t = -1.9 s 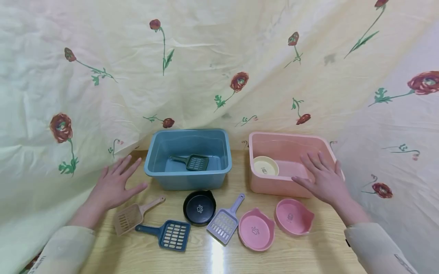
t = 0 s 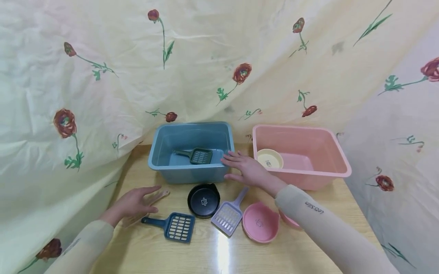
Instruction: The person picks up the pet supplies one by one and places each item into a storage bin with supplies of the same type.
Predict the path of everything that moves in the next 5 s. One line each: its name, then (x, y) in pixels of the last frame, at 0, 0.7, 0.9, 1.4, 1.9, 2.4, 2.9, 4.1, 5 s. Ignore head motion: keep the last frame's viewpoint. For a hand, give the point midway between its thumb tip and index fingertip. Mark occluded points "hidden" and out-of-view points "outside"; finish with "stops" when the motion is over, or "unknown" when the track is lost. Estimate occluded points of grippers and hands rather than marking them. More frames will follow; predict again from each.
beige litter scoop: (142, 212) (142, 212) (142, 212) (144, 209) (144, 205) (148, 202) (154, 204) (169, 170) (181, 138)
left hand: (166, 199) (170, 200) (171, 200) (171, 199) (173, 202) (175, 201) (179, 200) (193, 149) (190, 115)

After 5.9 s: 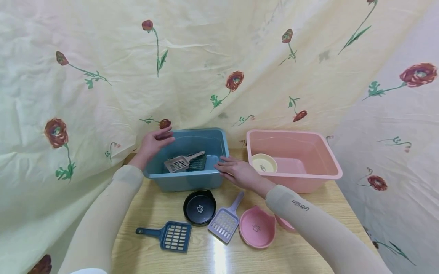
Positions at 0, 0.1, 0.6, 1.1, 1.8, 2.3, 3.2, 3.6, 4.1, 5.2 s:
left hand: (180, 132) (180, 131) (183, 144) (183, 174) (178, 209) (166, 223) (164, 231) stops

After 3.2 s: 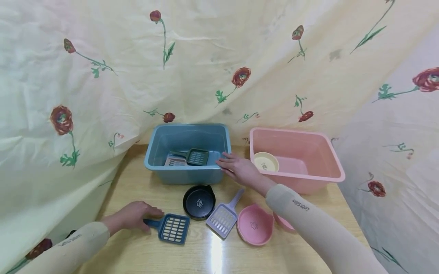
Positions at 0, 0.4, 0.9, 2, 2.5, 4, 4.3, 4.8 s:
dark blue litter scoop: (166, 227) (166, 228) (166, 228) (167, 228) (173, 217) (191, 160) (196, 143) (191, 118)
left hand: (164, 224) (165, 225) (165, 226) (166, 225) (172, 212) (189, 161) (194, 146) (197, 126)

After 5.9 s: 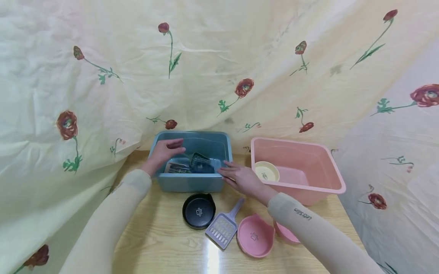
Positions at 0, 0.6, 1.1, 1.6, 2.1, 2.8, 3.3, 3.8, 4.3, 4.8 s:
left hand: (191, 144) (185, 148) (170, 167) (172, 172) stops
right hand: (226, 175) (226, 174) (226, 174) (226, 175) (227, 174) (229, 176) (233, 179) (240, 193) (242, 204) (239, 210)

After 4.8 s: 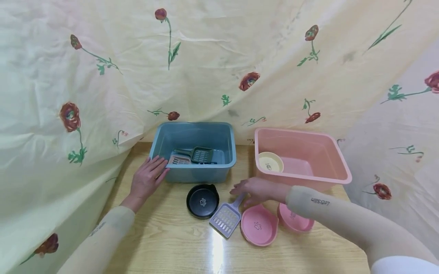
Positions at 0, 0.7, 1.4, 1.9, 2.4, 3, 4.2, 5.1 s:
lavender litter scoop: (229, 215) (228, 215) (229, 215) (228, 214) (225, 208) (216, 187) (207, 122) (185, 161)
right hand: (244, 201) (243, 204) (241, 206) (240, 207) (239, 201) (230, 185) (216, 132) (217, 138)

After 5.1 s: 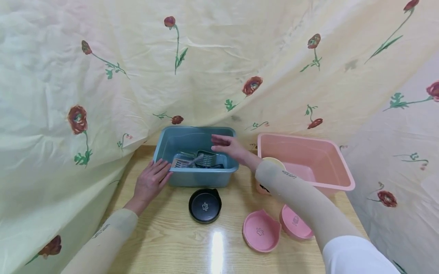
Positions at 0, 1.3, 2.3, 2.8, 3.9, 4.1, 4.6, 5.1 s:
right hand: (220, 142) (262, 154) (252, 176) (243, 187) (227, 194) (225, 194) (223, 194) (224, 203)

